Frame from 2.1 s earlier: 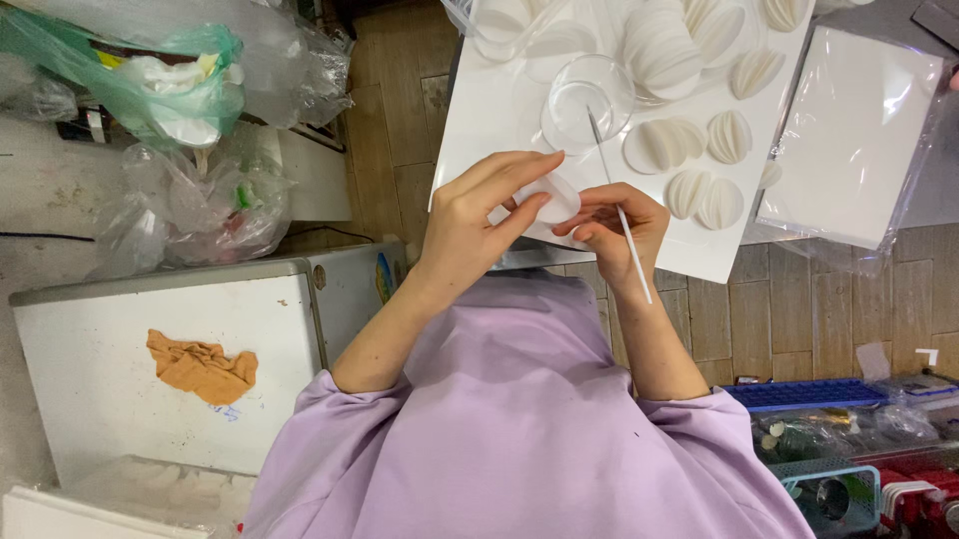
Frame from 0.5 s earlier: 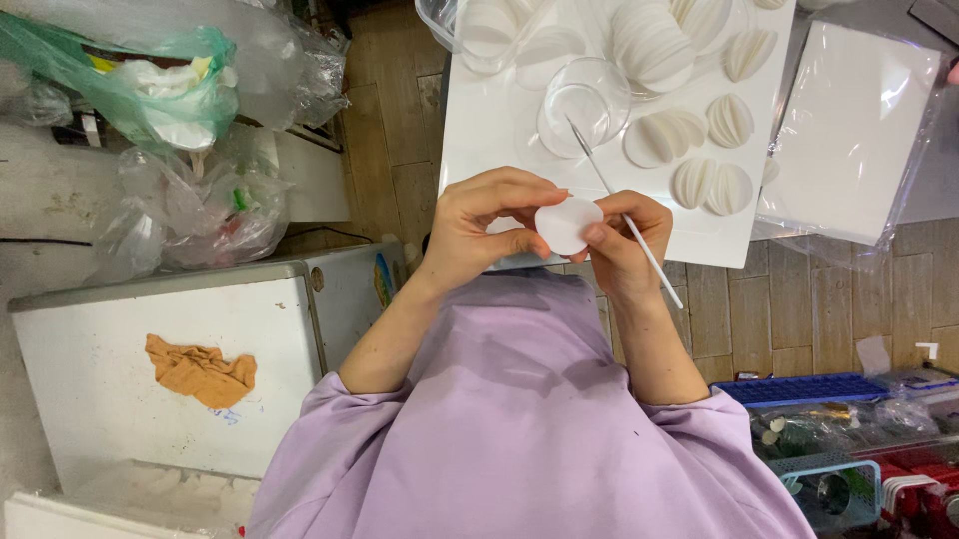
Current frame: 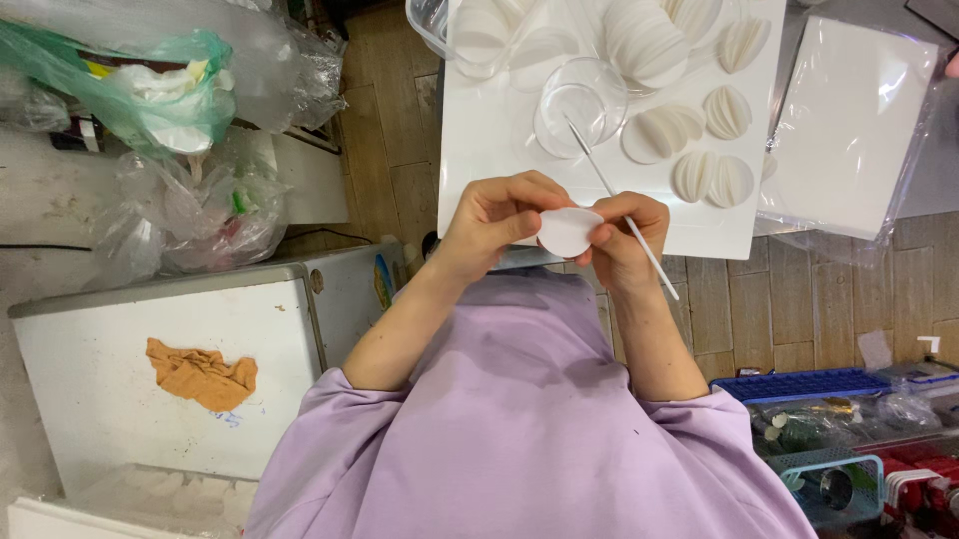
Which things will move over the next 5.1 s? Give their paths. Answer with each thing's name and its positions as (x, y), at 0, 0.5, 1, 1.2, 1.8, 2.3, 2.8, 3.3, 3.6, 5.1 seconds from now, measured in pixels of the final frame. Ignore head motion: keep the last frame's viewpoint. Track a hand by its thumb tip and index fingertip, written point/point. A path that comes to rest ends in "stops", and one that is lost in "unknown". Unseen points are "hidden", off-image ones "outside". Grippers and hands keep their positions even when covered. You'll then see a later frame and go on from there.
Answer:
thin white paintbrush: (625, 213) (638, 216) (627, 229) (633, 231) (655, 221) (648, 225) (670, 242) (635, 265) (685, 271) (604, 292)
folded white paper circle: (568, 231) (561, 235) (566, 241) (558, 247) (577, 239) (580, 235) (555, 245) (565, 255) (509, 202) (489, 219)
left hand: (535, 219)/(556, 208) (527, 213)/(532, 217) (533, 248)/(534, 255) (543, 253)/(541, 233) (554, 239)/(545, 233) (561, 278)/(562, 217) (546, 278)/(536, 223) (539, 285)/(555, 235) (466, 202)/(507, 195) (443, 186)/(490, 207)
right hand: (603, 228)/(592, 220) (610, 251)/(595, 222) (583, 236)/(583, 233) (581, 240)/(586, 239) (602, 222)/(606, 225) (595, 226)/(599, 217) (586, 270)/(610, 234) (540, 268)/(565, 263) (645, 248)/(632, 202) (539, 282)/(556, 247)

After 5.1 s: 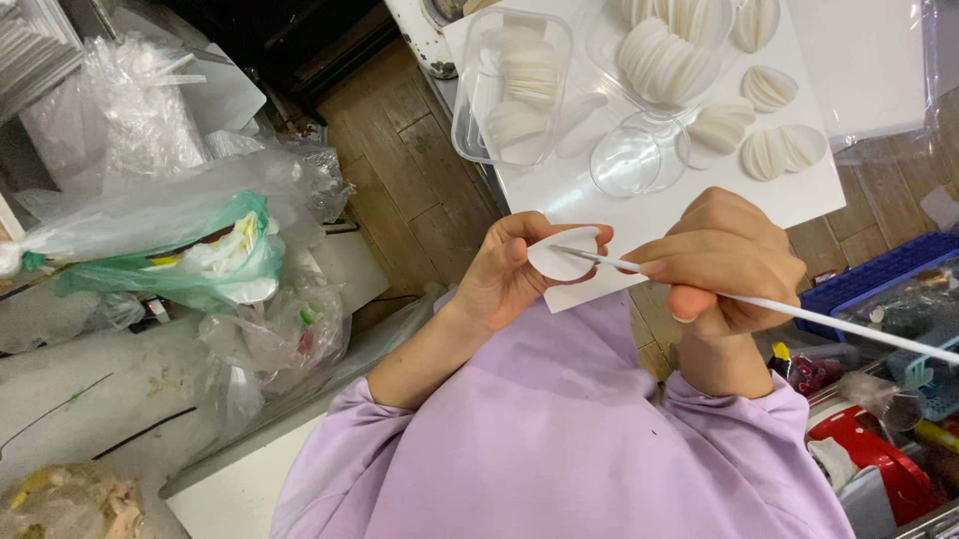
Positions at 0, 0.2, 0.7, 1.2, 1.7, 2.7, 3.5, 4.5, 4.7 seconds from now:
thin white paintbrush: (734, 298) (728, 321) (721, 157) (736, 311) (747, 302) (737, 263) (806, 240) (703, 260) (693, 270)
folded white paper circle: (563, 253) (564, 250) (552, 250) hidden hidden (670, 296) (734, 291) (627, 283) (618, 285)
folded white paper circle: hidden hidden hidden hidden hidden hidden hidden (578, 216) (614, 229)
left hand: (513, 241)/(557, 241) (523, 241)/(560, 237) (545, 276)/(560, 207) (565, 279)/(612, 230) (577, 288)/(619, 231) (648, 298)/(645, 231) (537, 126)/(523, 140) (575, 225)/(575, 192) (602, 229)/(593, 222)
right hand: (672, 313)/(658, 266) (648, 311)/(662, 270) (673, 150)/(690, 156) (667, 299)/(659, 272) (682, 297)/(667, 274) (684, 284)/(694, 272) (744, 276)/(766, 262) (643, 270)/(658, 256) (636, 275)/(648, 264)

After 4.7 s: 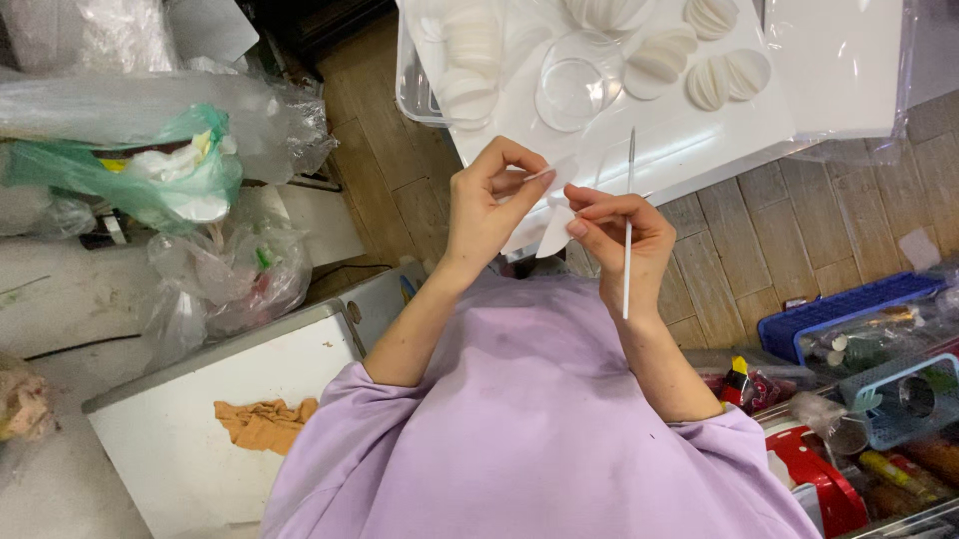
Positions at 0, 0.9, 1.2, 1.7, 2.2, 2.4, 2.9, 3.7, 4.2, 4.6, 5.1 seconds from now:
thin white paintbrush: (628, 223) (629, 204) (659, 196) (672, 194) (672, 191) (671, 197) (631, 226) (662, 138) (685, 178) (618, 239) (615, 252)
folded white paper circle: (556, 232) (551, 203) (570, 189) (576, 191) (580, 189) (572, 200) (567, 208) (513, 180) (493, 166) (509, 170) (508, 172)
left hand: (546, 174)/(538, 167) (542, 183)/(536, 175) (540, 194)/(540, 184) (551, 200)/(550, 196) (563, 214)/(559, 200) (557, 197)/(554, 176) (561, 205)/(526, 176) (500, 185)/(493, 157) (477, 182)/(464, 169) (489, 184)/(476, 179) (489, 188)/(478, 181)
right hand: (574, 224)/(586, 214) (575, 197)/(592, 191) (593, 186)/(615, 185) (598, 187)/(619, 186) (595, 188)/(614, 188) (592, 196)/(612, 195) (572, 210)/(595, 195) (661, 124)/(626, 72) (610, 131)/(631, 125) (593, 211)/(619, 215) (580, 225)/(603, 230)

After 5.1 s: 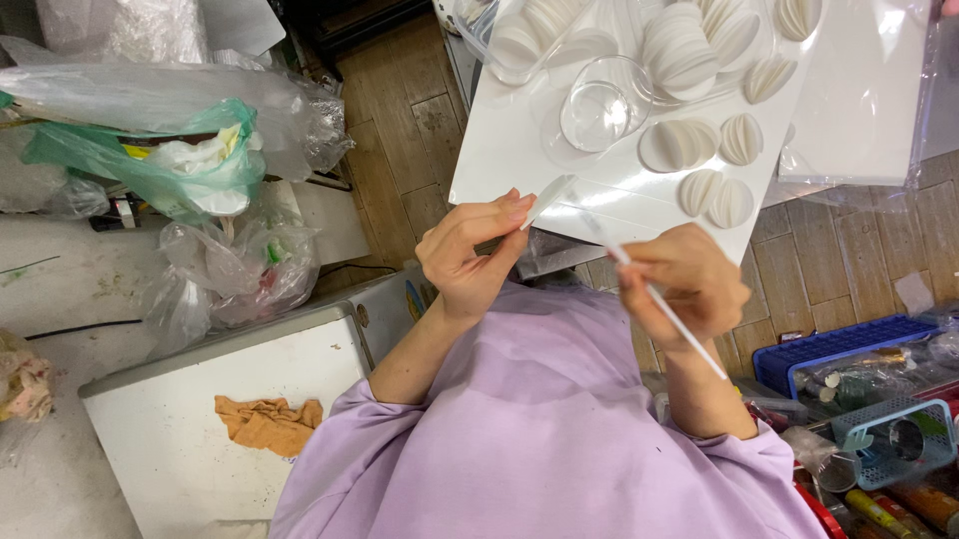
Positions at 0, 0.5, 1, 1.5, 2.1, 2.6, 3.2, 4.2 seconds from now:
thin white paintbrush: (650, 290) (650, 245) (705, 259) (708, 272) (687, 235) (688, 238) (687, 243) (719, 161)
folded white paper circle: (547, 201) (582, 223) (648, 241) (638, 248) (602, 217) (612, 208) (603, 230) (572, 208)
folded white paper circle: hidden hidden hidden (510, 55) (595, 209) hidden hidden hidden
left hand: (525, 214)/(517, 208) (562, 230)/(554, 222) (543, 85)/(557, 58) (538, 95)/(520, 104) (584, 213)/(576, 216) (601, 223)/(594, 218) (600, 225)/(580, 192) (587, 217)/(570, 205)
right hand: (616, 260)/(639, 267) (624, 242)/(625, 214) (666, 242)/(675, 240) (655, 246)/(668, 244) (623, 210)/(637, 202) (629, 209)/(641, 204) (623, 227)/(638, 219) (666, 157)/(690, 148)

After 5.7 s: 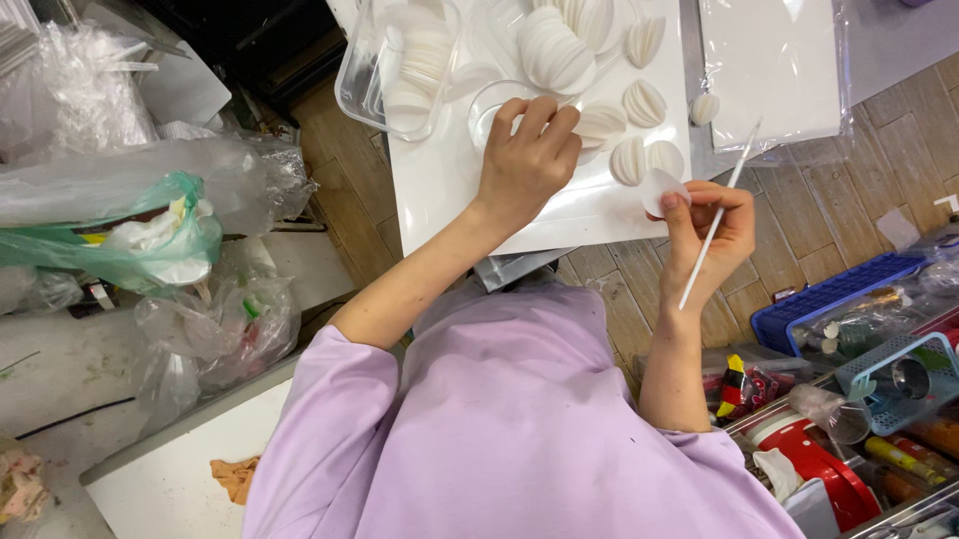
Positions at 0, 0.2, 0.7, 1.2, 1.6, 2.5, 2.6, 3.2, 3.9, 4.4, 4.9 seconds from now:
thin white paintbrush: (719, 214) (708, 210) (647, 224) (657, 220) (661, 217) (635, 222) (641, 220) (621, 232) (617, 230) (615, 234) (614, 238)
folded white paper circle: (662, 193) (650, 186) (587, 206) (586, 204) (585, 200) (557, 231) (560, 229) (552, 229) (541, 221) (548, 229) (552, 260)
folded white paper circle: hidden hidden hidden hidden (513, 191) (553, 217) (557, 215) hidden hidden hidden hidden
left hand: (559, 140)/(556, 149) (563, 141)/(562, 144) (570, 195)/(565, 187) (457, 81)/(451, 83) (489, 166)/(490, 153) (544, 223)/(546, 188) (542, 227)/(541, 189) (533, 211)/(537, 182) (530, 213)/(527, 173) (545, 225)/(543, 181) (520, 245)/(533, 223)
right hand: (670, 192)/(697, 197) (661, 186)/(678, 187) (605, 205)/(611, 193) (614, 202)/(622, 195) (609, 198)/(620, 190) (579, 214)/(593, 202) (580, 212)/(600, 201) (591, 247)/(584, 225) (565, 229)/(576, 220) (570, 263)/(580, 236) (594, 253)/(583, 245)

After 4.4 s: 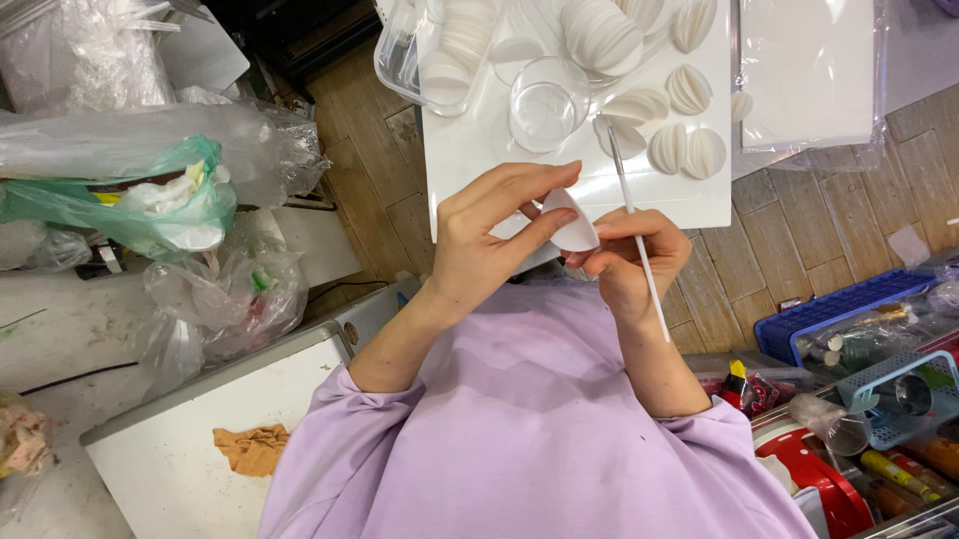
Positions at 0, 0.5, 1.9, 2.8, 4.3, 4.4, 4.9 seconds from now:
thin white paintbrush: (638, 232) (636, 236) (597, 254) (706, 134) (591, 285) (605, 242) (593, 229)
folded white paper circle: (571, 222) (572, 254) (529, 248) (484, 228) (526, 263) (519, 250) (503, 232)
left hand: (570, 216)/(573, 172) (542, 235)/(557, 214) (518, 283)/(507, 226) (444, 240)/(476, 221) (497, 249)/(531, 228) (479, 245)/(517, 227) (471, 234)/(499, 216)
right hand: (590, 257)/(601, 232) (614, 250)/(603, 241) (553, 264)/(565, 242) (650, 126)/(653, 134) (553, 313)/(547, 269) (552, 287)/(564, 253) (546, 229)/(559, 231)

